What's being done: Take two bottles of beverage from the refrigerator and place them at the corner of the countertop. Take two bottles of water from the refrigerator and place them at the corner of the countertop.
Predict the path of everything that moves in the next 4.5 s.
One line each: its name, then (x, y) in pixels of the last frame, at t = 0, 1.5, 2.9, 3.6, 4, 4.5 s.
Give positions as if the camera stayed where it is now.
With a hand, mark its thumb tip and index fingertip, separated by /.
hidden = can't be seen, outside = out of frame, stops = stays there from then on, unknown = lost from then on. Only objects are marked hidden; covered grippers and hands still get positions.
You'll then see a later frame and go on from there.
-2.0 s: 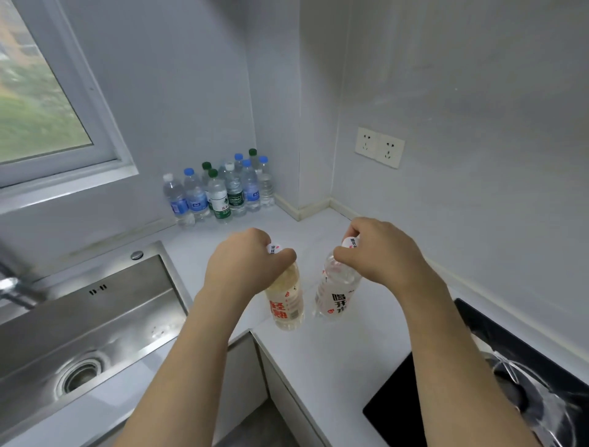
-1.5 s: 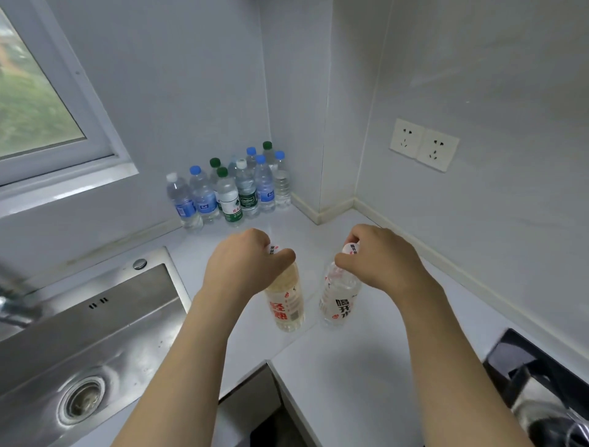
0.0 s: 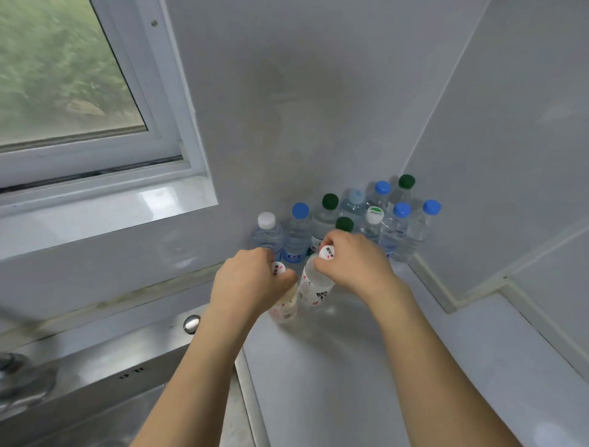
white-label bottle with black lettering: (317, 279) (311, 264) hidden hidden hidden hidden
left hand: (280, 268)/(263, 275) (302, 251)/(275, 237) outside unknown
right hand: (320, 257)/(322, 247) (348, 267)/(360, 235) unknown

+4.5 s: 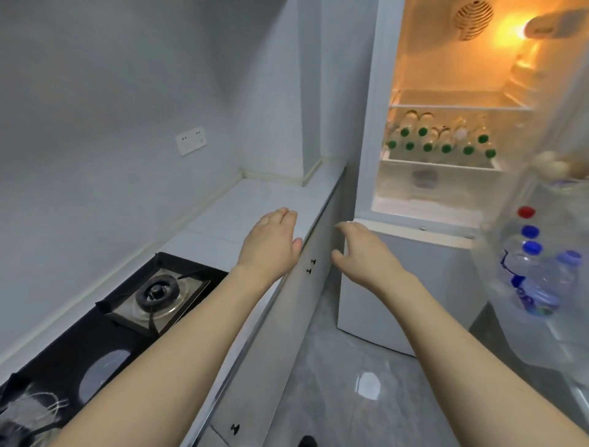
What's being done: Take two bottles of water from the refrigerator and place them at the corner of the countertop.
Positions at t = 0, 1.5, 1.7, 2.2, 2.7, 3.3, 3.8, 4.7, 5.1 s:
green-capped water bottle with green and white label: (408, 124) (408, 124) (408, 124) (411, 123) (410, 126) (407, 133) (406, 141) (329, 202) (298, 230)
green-capped water bottle with green and white label: (424, 124) (424, 124) (424, 124) (428, 124) (433, 128) (437, 134) (446, 147) (353, 208) (314, 225)
left hand: (297, 235)/(292, 209) (415, 129)/(414, 136) (412, 130)/(408, 138) (409, 127)/(405, 139) (411, 127)/(407, 138) (407, 135)/(406, 139) (403, 138)/(401, 144) (325, 183)/(317, 186) (288, 211)/(279, 220)
right hand: (337, 249)/(338, 222) (445, 132)/(447, 133) (437, 129)/(436, 133) (424, 126)/(424, 132) (437, 127)/(431, 138) (446, 131)/(442, 136) (457, 143)/(454, 151) (351, 184)/(365, 182) (307, 200)/(322, 197)

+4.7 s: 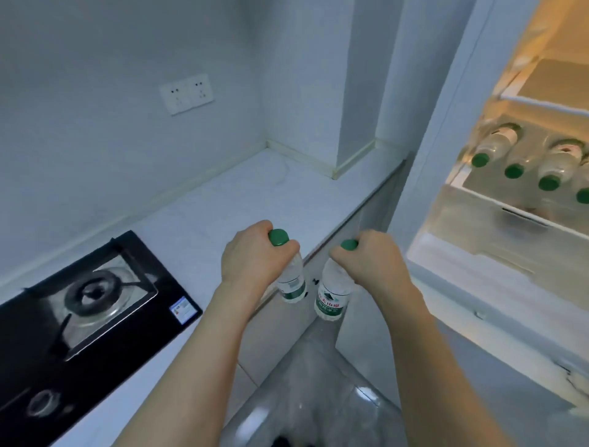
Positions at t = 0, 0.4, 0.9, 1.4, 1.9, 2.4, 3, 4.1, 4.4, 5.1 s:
green-capped water bottle with green and white label: (290, 274) (202, 333) outside outside hidden hidden hidden hidden hidden hidden
green-capped water bottle with green and white label: (335, 286) (253, 306) (92, 395) outside outside outside outside hidden hidden hidden
left hand: (288, 241)/(270, 247) (190, 296)/(168, 310) outside outside unknown
right hand: (338, 248)/(361, 256) (248, 266)/(271, 269) (62, 355)/(92, 356) outside unknown

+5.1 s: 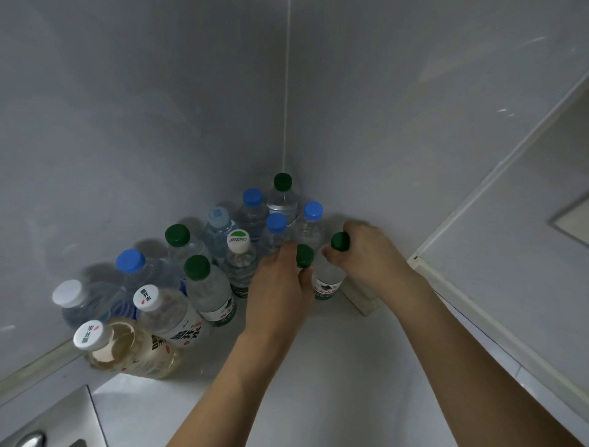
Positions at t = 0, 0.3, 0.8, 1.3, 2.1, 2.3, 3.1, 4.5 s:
green-capped water bottle with green and white label: (305, 279) (300, 276) (278, 256) (278, 256) hidden hidden hidden hidden
green-capped water bottle with green and white label: (329, 273) (326, 269) (310, 233) (310, 233) hidden hidden hidden hidden
left hand: (309, 263)/(300, 252) (308, 263)/(299, 246) (364, 298)/(347, 251) outside unknown
right hand: (327, 248)/(347, 248) (324, 250)/(342, 244) (444, 350)/(466, 297) outside unknown

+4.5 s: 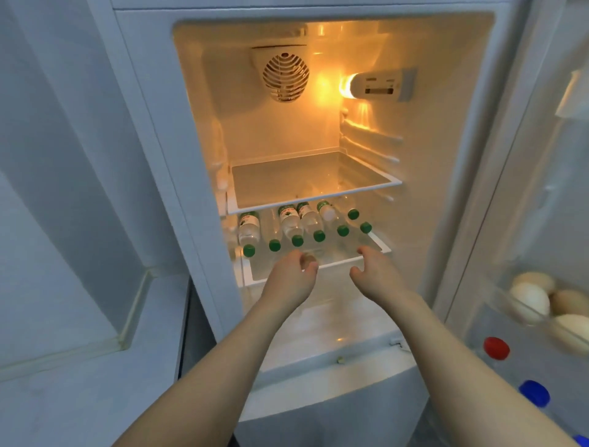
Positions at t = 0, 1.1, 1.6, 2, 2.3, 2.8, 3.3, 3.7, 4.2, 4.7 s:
clear water bottle with white cap: (325, 206) (319, 194) (323, 194) (328, 207) (325, 216) (316, 256) (249, 428) outside hidden hidden
clear unlabelled water bottle with green cap: (346, 204) (347, 200) (355, 206) (364, 212) (372, 219) (356, 266) (310, 425) outside outside hidden
left hand: (315, 259)/(311, 258) (336, 199)/(334, 210) (339, 199)/(336, 213) (333, 214)/(334, 230) (323, 231)/(329, 247) (299, 251)/(294, 271) (240, 378)/(216, 410) outside unknown
right hand: (354, 266)/(358, 247) (344, 204)/(351, 213) (359, 212)/(357, 225) (376, 225)/(364, 234) (380, 235)/(370, 240) (378, 253)/(381, 278) (309, 360)/(328, 378) (214, 437)/(253, 431) outside unknown

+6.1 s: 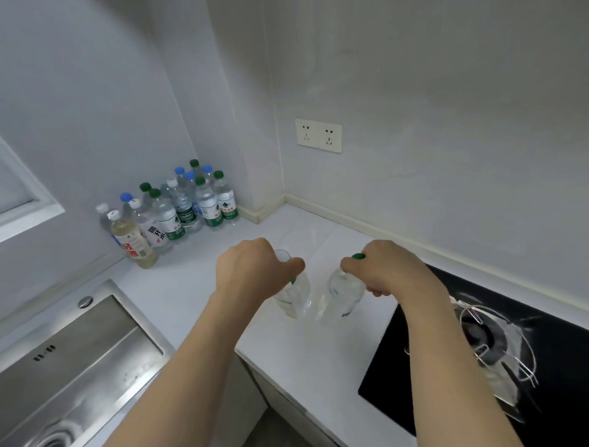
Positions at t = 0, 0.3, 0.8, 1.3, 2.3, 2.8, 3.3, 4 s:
clear water bottle with white cap: (294, 292) (264, 256) (205, 218) (169, 209) (172, 215) (172, 218) (167, 217) (167, 217)
clear unlabelled water bottle with green cap: (341, 293) (310, 255) (239, 216) (197, 196) (181, 200) stops
left hand: (291, 260)/(272, 271) (265, 235)/(248, 244) (210, 204)/(194, 212) (172, 197)/(154, 204) (175, 202)/(166, 204) (174, 205)/(166, 208) (180, 191)/(168, 179) (286, 187)/(283, 163)
right hand: (349, 264)/(368, 276) (317, 233)/(335, 240) (251, 202)/(264, 200) (203, 187)/(214, 185) (183, 196)/(187, 193) (183, 197)/(187, 193) (215, 191)/(225, 179) (315, 193)/(330, 176)

